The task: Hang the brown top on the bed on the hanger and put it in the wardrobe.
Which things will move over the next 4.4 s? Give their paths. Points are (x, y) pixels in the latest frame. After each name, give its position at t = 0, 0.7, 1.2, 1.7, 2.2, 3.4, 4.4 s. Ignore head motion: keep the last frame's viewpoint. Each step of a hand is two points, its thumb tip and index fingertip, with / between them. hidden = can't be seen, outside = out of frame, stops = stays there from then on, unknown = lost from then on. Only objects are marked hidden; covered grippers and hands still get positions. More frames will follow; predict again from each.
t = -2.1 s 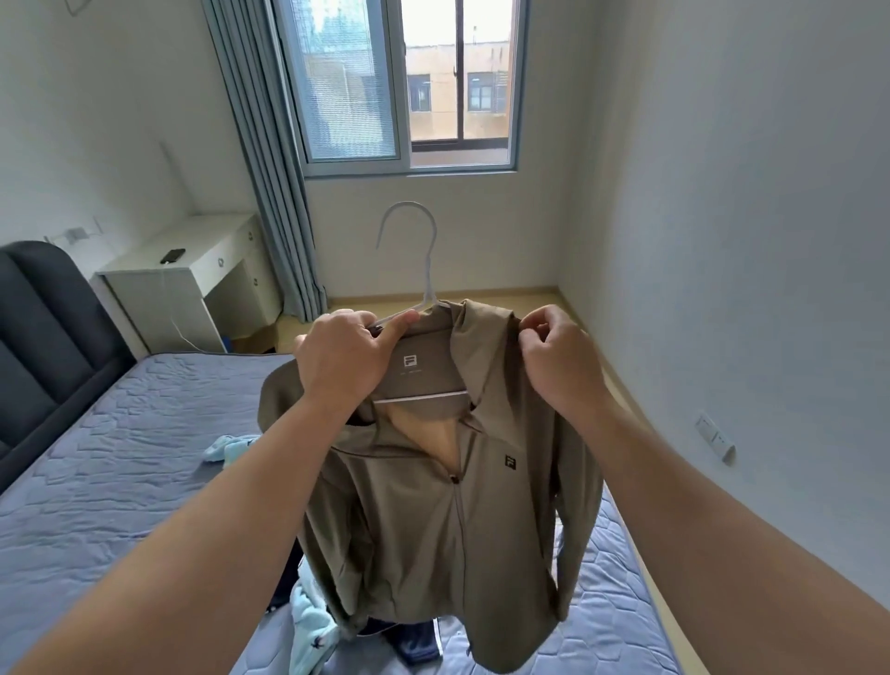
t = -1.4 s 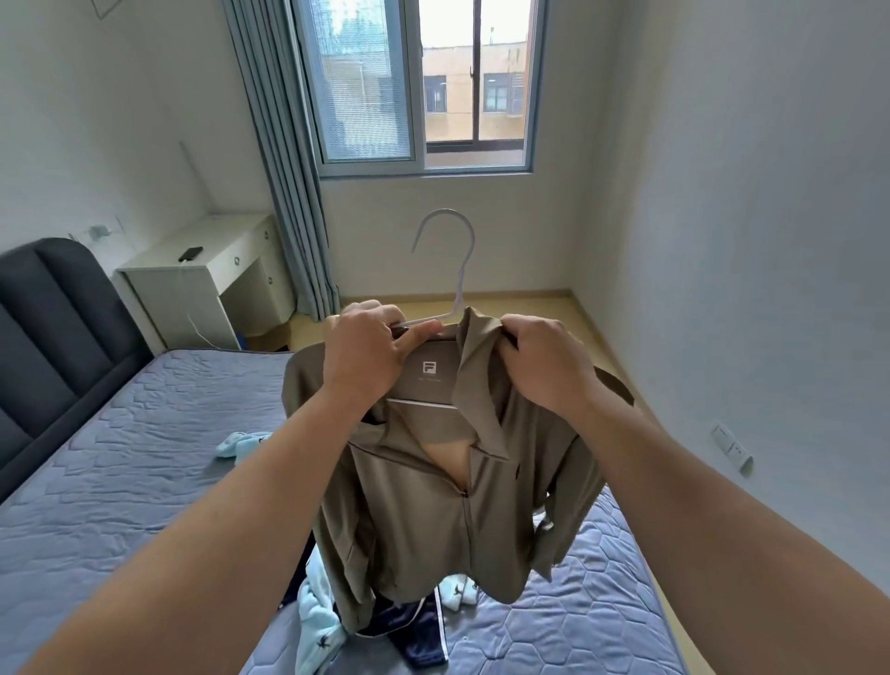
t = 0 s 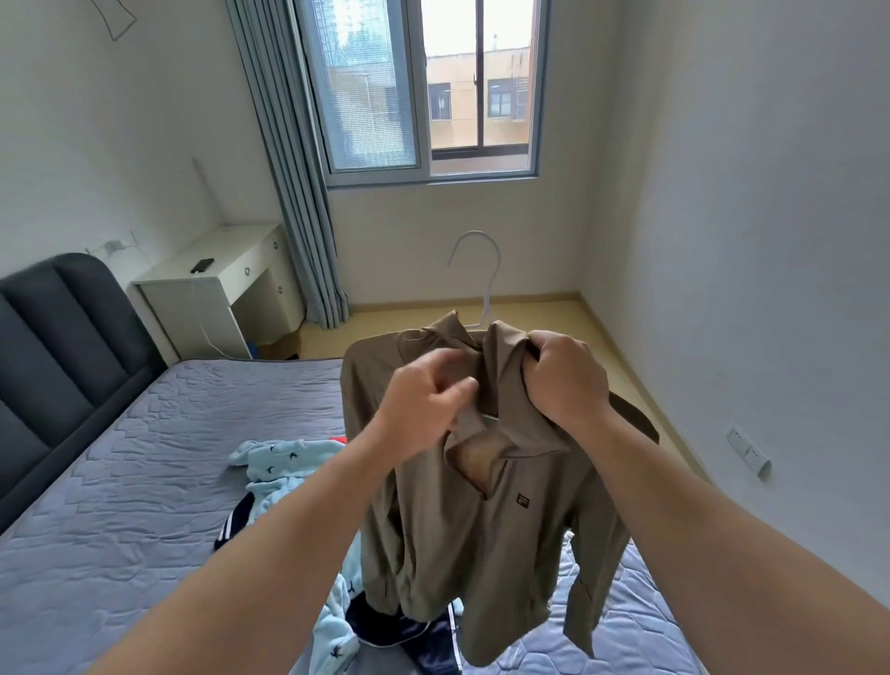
brown zip-up top: (480, 494) (472, 512) (468, 521) (487, 463) (491, 467) (502, 472) (684, 523)
white wire hanger: (484, 320) (490, 340) (502, 332) (523, 256) (534, 249) (541, 283) (788, 325)
left hand: (473, 385)/(470, 361) (403, 352)/(397, 382) (436, 358)/(408, 385) (449, 288)/(421, 334) (452, 285)/(421, 322) (466, 317)/(442, 349) (680, 337)/(668, 358)
right hand: (527, 340)/(525, 365) (536, 357)/(537, 380) (570, 387)/(592, 371) (521, 460)/(518, 469) (517, 462)/(511, 470) (545, 513)/(542, 512) (745, 517)/(764, 528)

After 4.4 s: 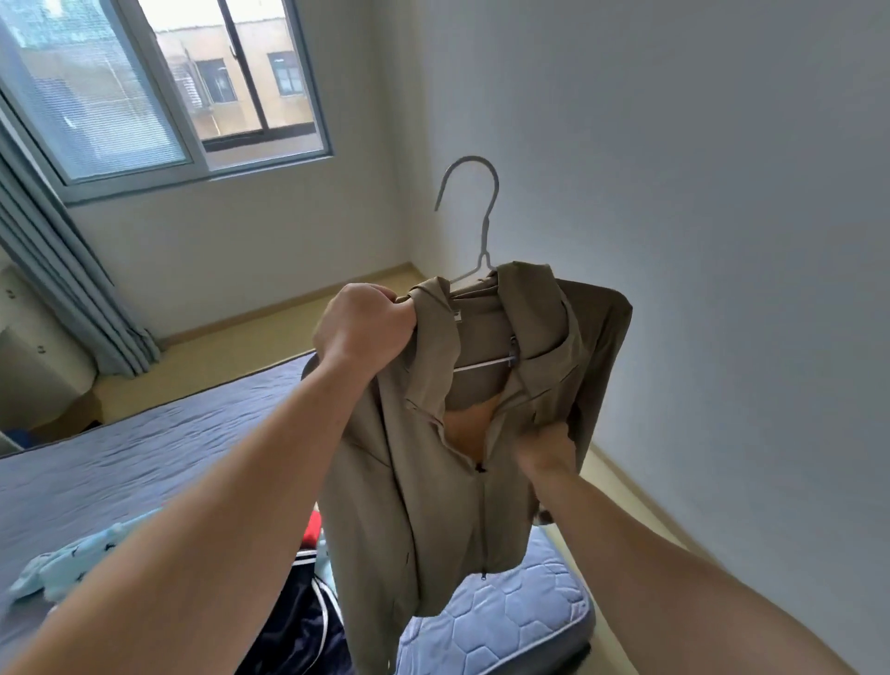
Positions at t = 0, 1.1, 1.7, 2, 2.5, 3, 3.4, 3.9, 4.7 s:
brown zip-up top: (466, 459) outside hidden hidden hidden hidden hidden hidden hidden
white wire hanger: (484, 264) outside hidden hidden hidden hidden hidden hidden hidden
left hand: (407, 298)/(405, 319) outside unknown

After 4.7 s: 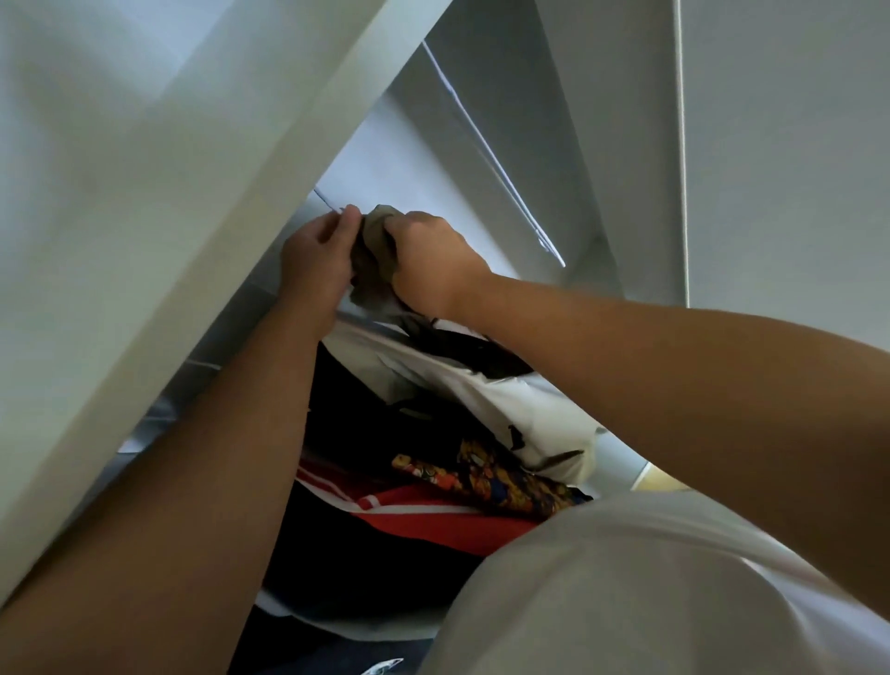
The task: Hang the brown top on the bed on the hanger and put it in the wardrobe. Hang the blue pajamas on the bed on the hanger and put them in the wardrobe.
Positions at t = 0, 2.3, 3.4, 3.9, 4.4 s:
brown zip-up top: (382, 278) (504, 352) (504, 352) (504, 352) hidden
white wire hanger: (331, 203) hidden (316, 247) (316, 247) hidden
white wire hanger: (487, 153) (481, 154) (463, 160) (809, 326) hidden
left hand: (356, 205)/(372, 230) (453, 188)/(452, 232) (496, 170)/(449, 160) (825, 274)/(811, 278) unknown
right hand: (387, 276)/(388, 262) (521, 233)/(528, 244) (577, 212)/(587, 274) outside unknown

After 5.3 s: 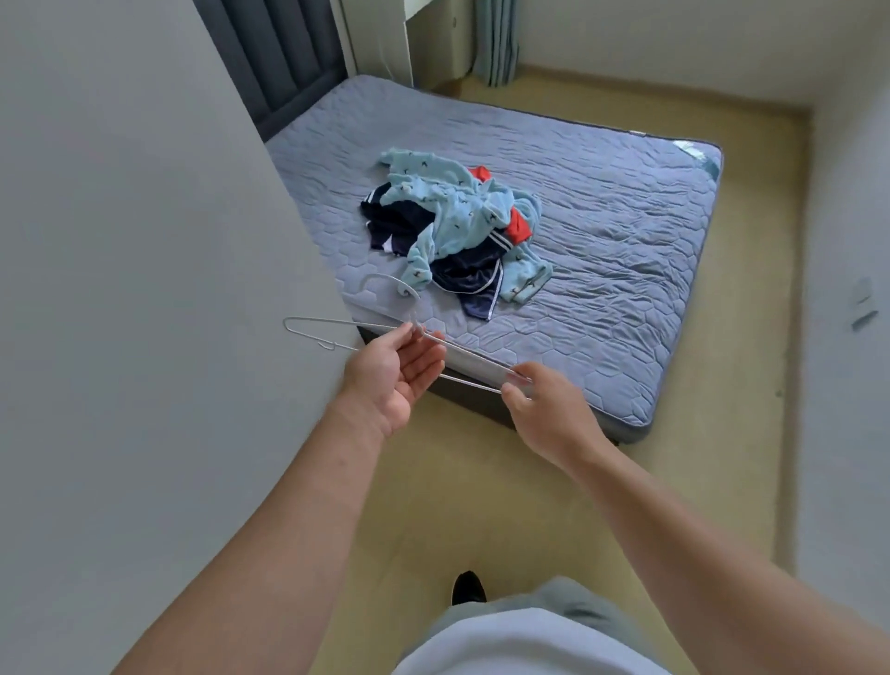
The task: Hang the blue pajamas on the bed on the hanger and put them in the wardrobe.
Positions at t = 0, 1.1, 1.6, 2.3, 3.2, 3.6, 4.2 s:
white wire hanger: (410, 345) (461, 184) (456, 206) (465, 253) (456, 255) (458, 262) (470, 226)
light blue fleece pajama top: (452, 209) (452, 209) (452, 209) (452, 209) (456, 212) (457, 230) (448, 196)
left hand: (413, 327)/(425, 331) (475, 185)/(476, 195) (462, 205)/(456, 213) (433, 266)/(427, 266) (425, 273)/(422, 273) (426, 282)/(425, 274) (435, 224)/(441, 230)
right hand: (509, 381)/(508, 370) (481, 206)/(480, 204) (470, 215)/(465, 220) (466, 254)/(465, 251) (459, 254)/(458, 250) (458, 267)/(455, 263) (473, 220)/(464, 229)

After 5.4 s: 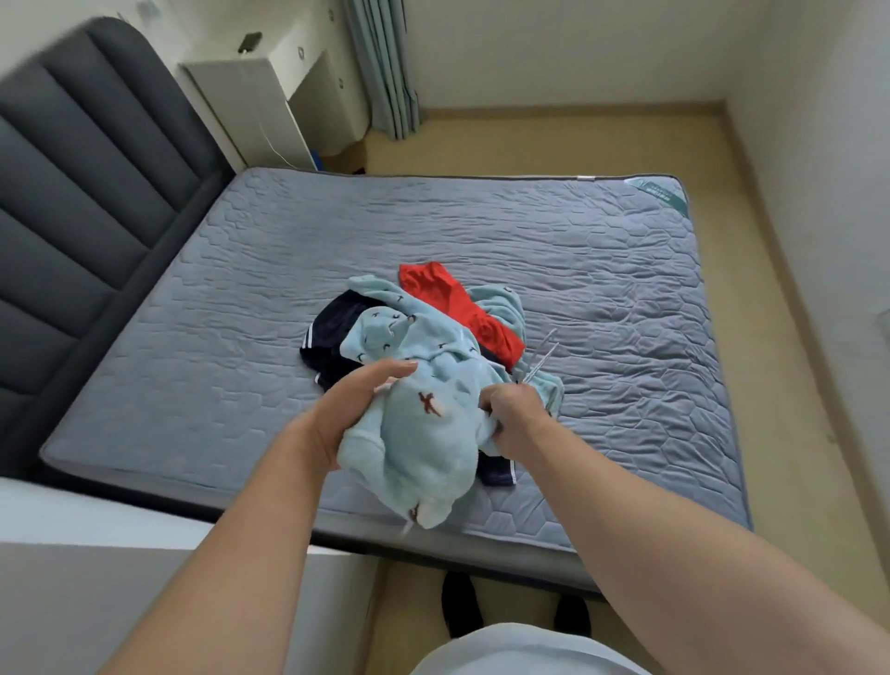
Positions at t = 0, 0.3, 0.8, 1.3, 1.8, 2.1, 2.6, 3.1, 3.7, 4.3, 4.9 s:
white wire hanger: (531, 369) (522, 351) (595, 374) (614, 380) (599, 295) (604, 263) (644, 286) (670, 281) (733, 339) (702, 273) (661, 200)
light blue fleece pajama top: (417, 404) (449, 376) (532, 445) (534, 361) (533, 414) (558, 405) (595, 430) (611, 443) (589, 380) (531, 395) (493, 430)
left hand: (424, 379)/(449, 393) (426, 385)/(416, 372) (531, 406)/(524, 407) (532, 405)/(549, 357) (428, 401)/(459, 406) (540, 362)/(523, 287) (595, 330)/(563, 275) (549, 382)/(545, 395) (567, 234)/(584, 250) (576, 273)/(572, 270) (494, 288)/(486, 298)
right hand: (480, 411)/(483, 395) (515, 403)/(517, 379) (595, 418)/(599, 403) (577, 332)/(569, 364) (583, 367)/(576, 355) (625, 355)/(622, 337) (679, 379)/(680, 360) (707, 396)/(720, 363) (696, 391)/(727, 380) (767, 241)/(716, 299) (726, 218)/(744, 270)

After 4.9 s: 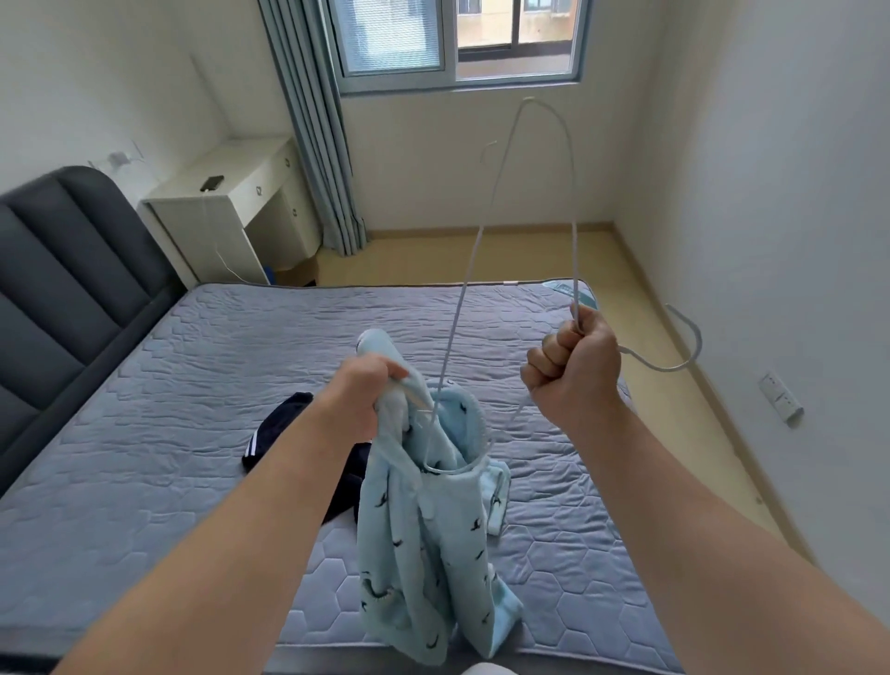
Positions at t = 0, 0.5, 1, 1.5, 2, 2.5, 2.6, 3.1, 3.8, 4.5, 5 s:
white wire hanger: (521, 306) (477, 312) (453, 344) (465, 391) (454, 394) (496, 346) (499, 336) (500, 302) (506, 299) (525, 321) (533, 316)
light blue fleece pajama top: (424, 508) (423, 477) (427, 465) (422, 452) (426, 463) (477, 478) (481, 476) (458, 423) (480, 402) (508, 447) (507, 428)
left hand: (410, 378)/(407, 386) (398, 359)/(410, 352) (313, 310)/(314, 308) (278, 305)/(283, 314) (367, 304)/(352, 316) (406, 373)/(426, 350) (419, 409)/(424, 385) (411, 328)/(398, 341) (407, 323)/(399, 330) (450, 316)/(432, 346) (457, 320)/(450, 327)
right hand: (567, 316)/(581, 351) (508, 341)/(524, 360) (486, 371)/(499, 408) (485, 392)/(508, 429) (469, 374)/(489, 415) (476, 330)/(500, 379) (479, 323)/(504, 371) (551, 336)/(543, 319) (581, 349)/(588, 317) (602, 354)/(584, 345) (603, 358)/(603, 346)

